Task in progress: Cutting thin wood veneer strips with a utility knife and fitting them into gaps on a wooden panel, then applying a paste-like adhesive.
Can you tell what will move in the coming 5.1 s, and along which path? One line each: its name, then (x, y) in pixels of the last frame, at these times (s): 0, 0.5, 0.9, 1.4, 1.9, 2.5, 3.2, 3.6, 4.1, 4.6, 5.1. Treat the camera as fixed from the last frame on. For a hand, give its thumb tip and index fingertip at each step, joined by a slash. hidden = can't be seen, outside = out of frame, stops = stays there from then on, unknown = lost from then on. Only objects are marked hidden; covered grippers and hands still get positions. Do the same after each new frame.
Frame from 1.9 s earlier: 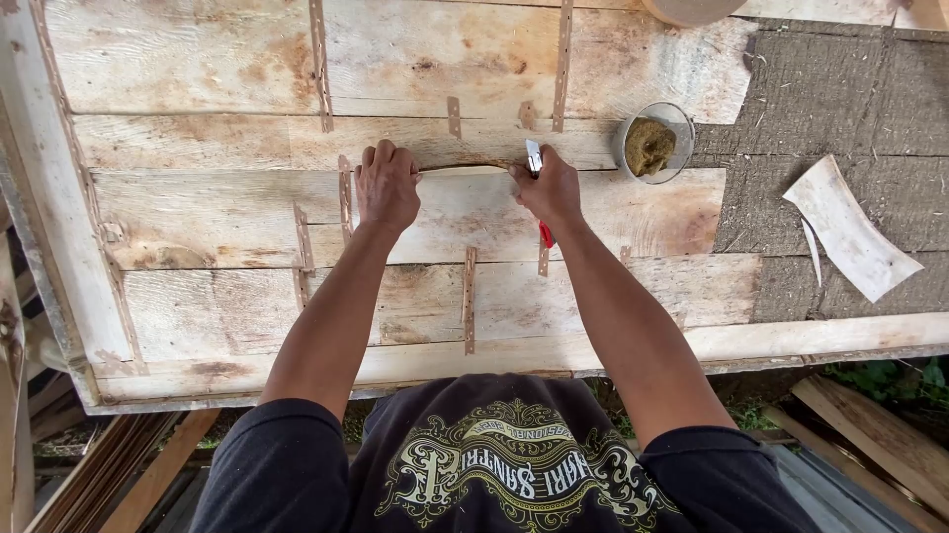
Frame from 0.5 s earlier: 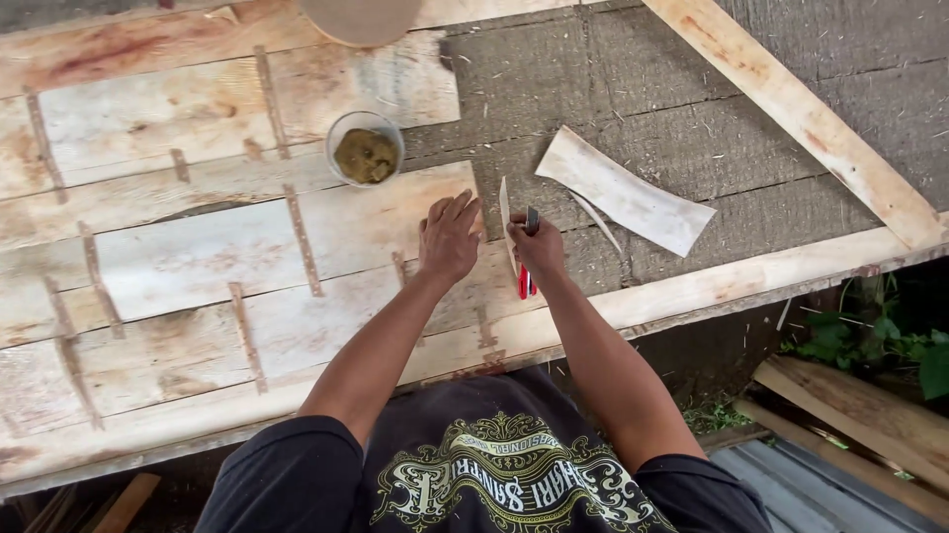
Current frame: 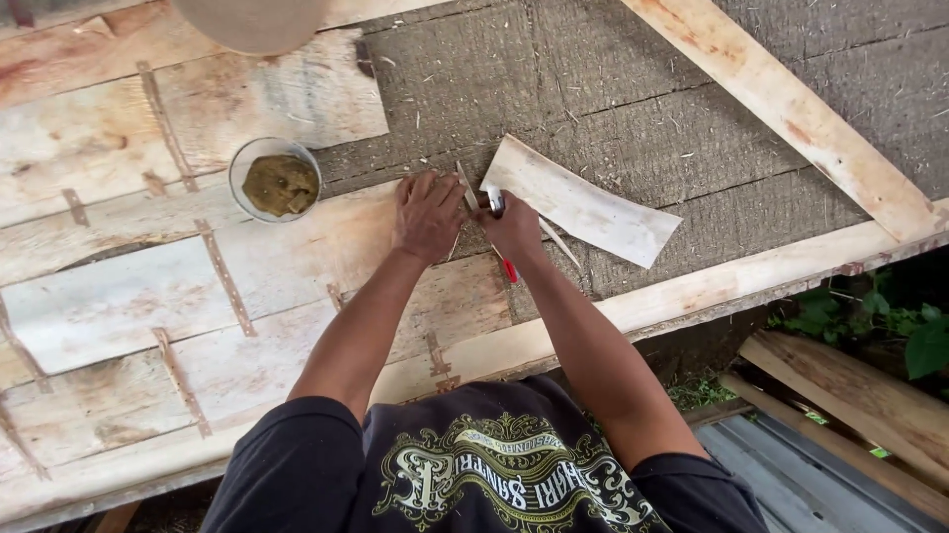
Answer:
red utility knife: (501, 234) (513, 225) (500, 196) (468, 178) (466, 176) (466, 175) (468, 179) (471, 186) (473, 192) (475, 198) (475, 201)
thin tapered veneer strip: (472, 195) (479, 207) (478, 206) (463, 175) (462, 170) (464, 171) (465, 172) (466, 176) (468, 179) (469, 185) (468, 187)
wide curved veneer offcut: (581, 204) (583, 205) (608, 179) stops
right hand: (469, 213)/(481, 208) (498, 212)/(505, 213) (489, 197)/(493, 198) (470, 199)/(474, 190) (475, 201)/(474, 184) (472, 198)/(471, 191) (473, 206)/(476, 187) (475, 211)/(477, 201) (477, 217)/(480, 211) (481, 222)/(483, 219) (480, 225)/(481, 223)

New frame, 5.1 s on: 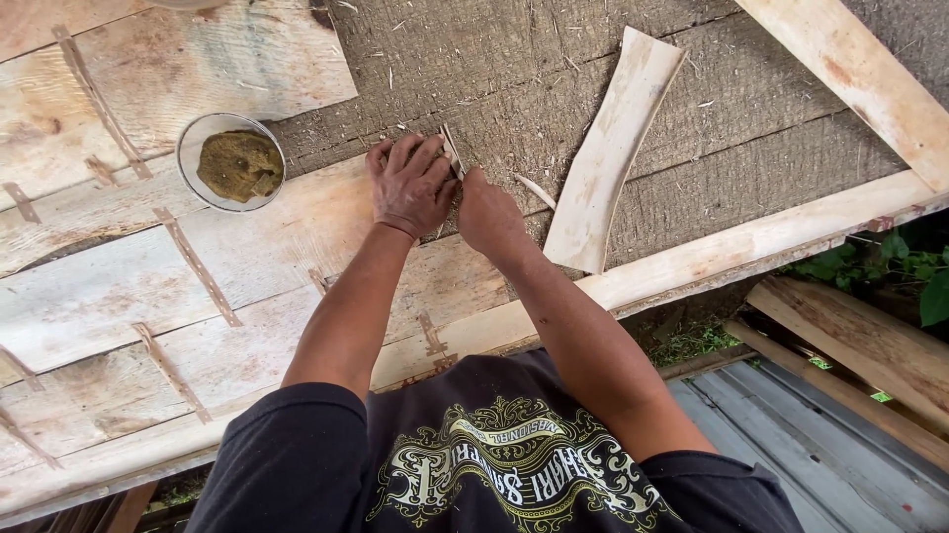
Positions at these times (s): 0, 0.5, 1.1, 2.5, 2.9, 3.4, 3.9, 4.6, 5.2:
red utility knife: (460, 173) (467, 186) (472, 184) (461, 172) (464, 177) (469, 187) (472, 196) (477, 208) (485, 220)
thin tapered veneer strip: (451, 157) (455, 162) (458, 166) (452, 156) (453, 161) (454, 164) (457, 164) (460, 170) (464, 175)
right hand: (466, 201)/(467, 198) (471, 213)/(475, 209) (466, 195)/(475, 200) (461, 194)/(469, 194) (463, 202)/(473, 199) (467, 212)/(475, 207) (471, 220)/(477, 215) (475, 227)/(482, 226) (480, 238)/(486, 238)

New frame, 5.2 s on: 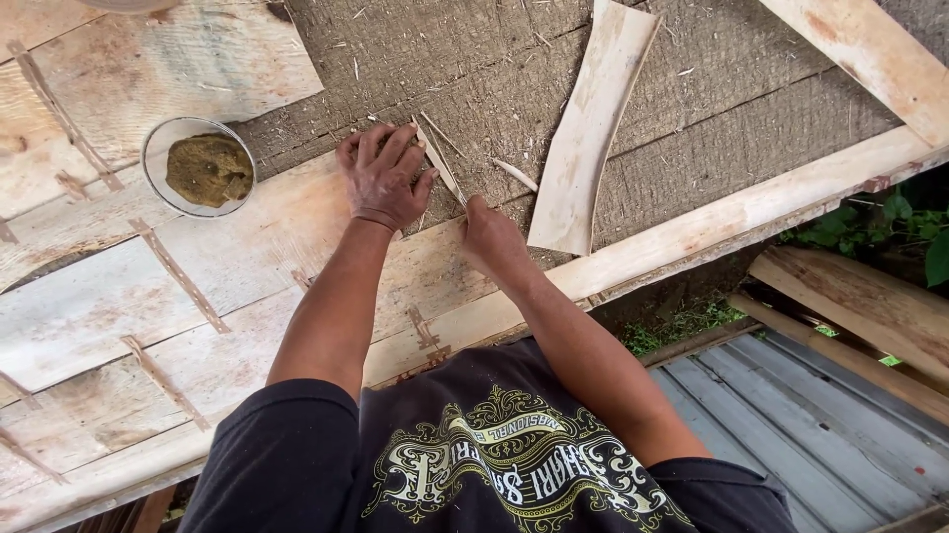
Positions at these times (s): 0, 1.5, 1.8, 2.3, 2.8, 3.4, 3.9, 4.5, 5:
red utility knife: (466, 209) (484, 232) (486, 237) (484, 211) (509, 222) (340, 295) (185, 344) (75, 308) (108, 270)
thin tapered veneer strip: (440, 164) (446, 170) (446, 171) (448, 181) (444, 181) (248, 279) (90, 304) (40, 296) (31, 270)
left hand: (429, 166)/(420, 149) (429, 166)/(421, 146) (431, 170)/(421, 147) (415, 158)/(417, 148) (390, 168)/(396, 153) (191, 284)/(184, 276) (90, 317)/(100, 306) (49, 313)/(50, 304) outside/(2, 286)
right hand: (461, 228)/(469, 227) (481, 255)/(489, 253) (487, 256)/(495, 257) (471, 218)/(486, 219) (497, 195)/(503, 193) (306, 279)/(316, 276) (142, 333)/(159, 325) (18, 288)/(52, 280) (77, 268)/(85, 261)

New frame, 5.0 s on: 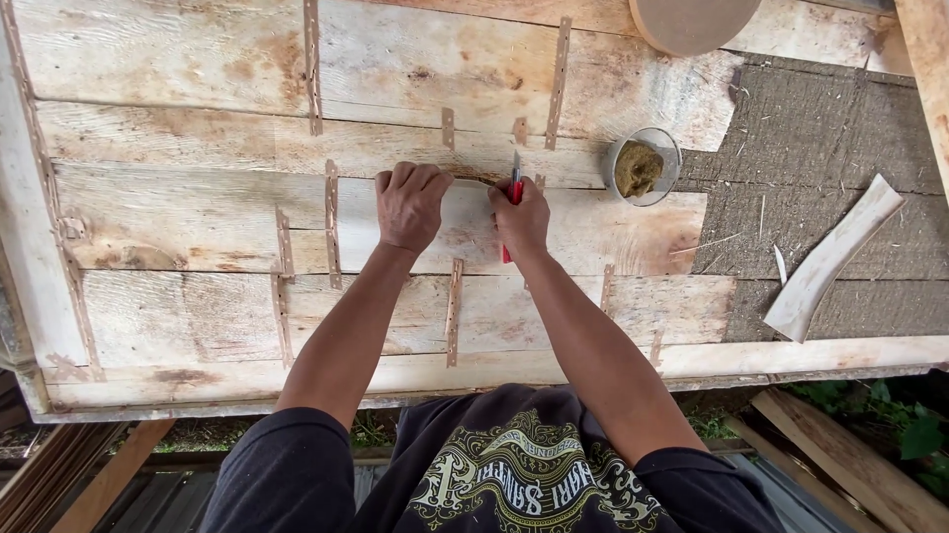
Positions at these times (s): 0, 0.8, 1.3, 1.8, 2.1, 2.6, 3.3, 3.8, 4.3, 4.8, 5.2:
red utility knife: (513, 204) (514, 195) (531, 200) (525, 195) (526, 194) (527, 195) (529, 193) (521, 177) (521, 170) stops
left hand: (441, 178)/(448, 181) (450, 178)/(452, 184) (443, 184)/(444, 168) (403, 188)/(400, 163) (402, 181)/(398, 170) (403, 176)/(400, 174) (469, 232)/(451, 175) (469, 228)/(452, 175) (477, 225)/(458, 174) (484, 219)/(461, 171) (494, 202)/(459, 172)
right hand: (490, 192)/(495, 189) (492, 185)/(499, 188) (514, 186)/(517, 188) (497, 179)/(517, 189) (499, 180)/(518, 188) (501, 182)/(515, 191) (501, 175)/(514, 191) (491, 181)/(515, 187) (500, 181)/(519, 183) (505, 175)/(527, 179) (502, 177)/(527, 180)

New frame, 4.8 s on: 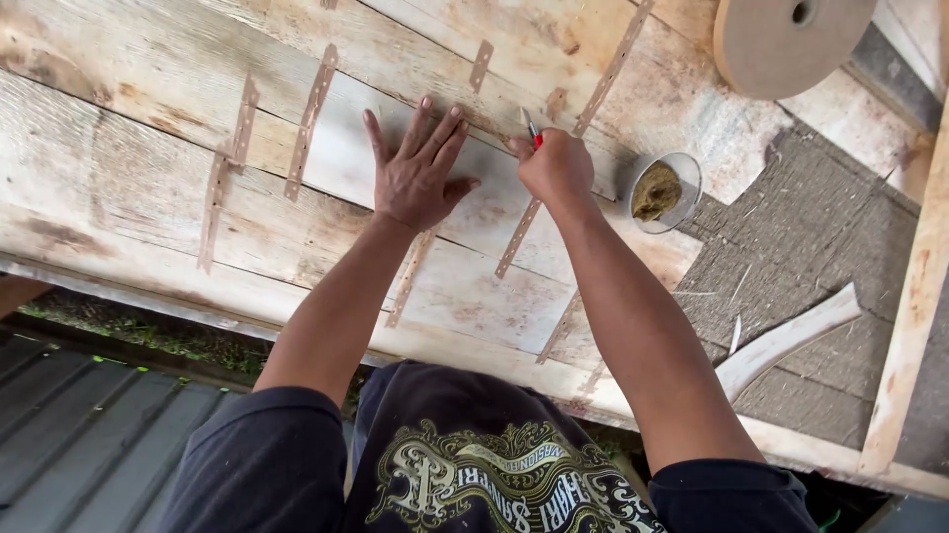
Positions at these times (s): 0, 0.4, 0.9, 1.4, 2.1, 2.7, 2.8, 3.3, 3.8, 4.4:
red utility knife: (535, 141) (534, 139) (464, 92) (472, 98) (480, 93) (475, 88) (474, 87) (451, 91) (437, 96) (434, 96)
thin tapered veneer strip: (479, 126) (481, 132) (446, 116) (444, 117) (448, 117) (453, 118) (453, 119) (441, 113) (432, 110) (432, 111)
left hand: (474, 184)/(469, 121) (491, 170)/(467, 121) (494, 167)/(469, 117) (494, 166)/(470, 118) (494, 168)/(477, 121) (497, 160)/(478, 122) (495, 158)/(477, 125) (496, 158)/(478, 123) (494, 155)/(482, 129) (493, 154)/(477, 139)
right hand: (514, 145)/(534, 160) (510, 146)/(534, 160) (449, 91)/(466, 90) (444, 88)/(450, 82) (453, 76)/(464, 78) (450, 78)/(464, 77) (450, 78)/(465, 77) (443, 93)/(455, 90) (441, 103)/(450, 92) (442, 102)/(455, 92)

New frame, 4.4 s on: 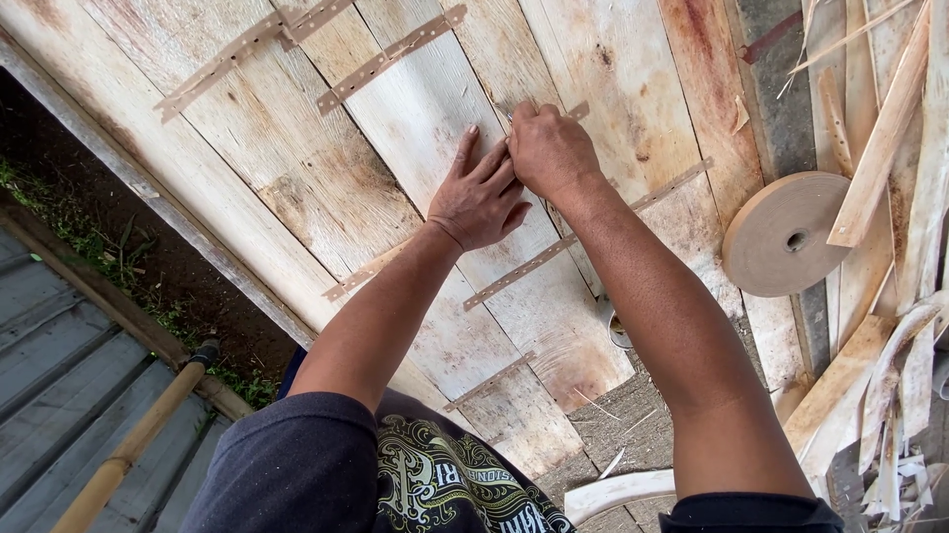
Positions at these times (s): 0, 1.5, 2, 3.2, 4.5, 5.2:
red utility knife: (509, 118) (520, 149) (546, 184) (522, 192) (446, 282) (467, 256)
thin tapered veneer strip: (501, 129) (512, 143) (519, 156) (504, 160) (464, 219) (462, 215)
left hand: (529, 201)/(524, 179) (531, 203)/(526, 173) (526, 204)/(522, 173) (503, 174)/(501, 163) (463, 210)/(477, 199) (470, 213)/(471, 202)
right hand: (513, 128)/(527, 128) (524, 156)/(541, 160) (537, 191)/(550, 190) (511, 187)/(523, 192) (444, 251)/(441, 261) (472, 239)/(468, 248)

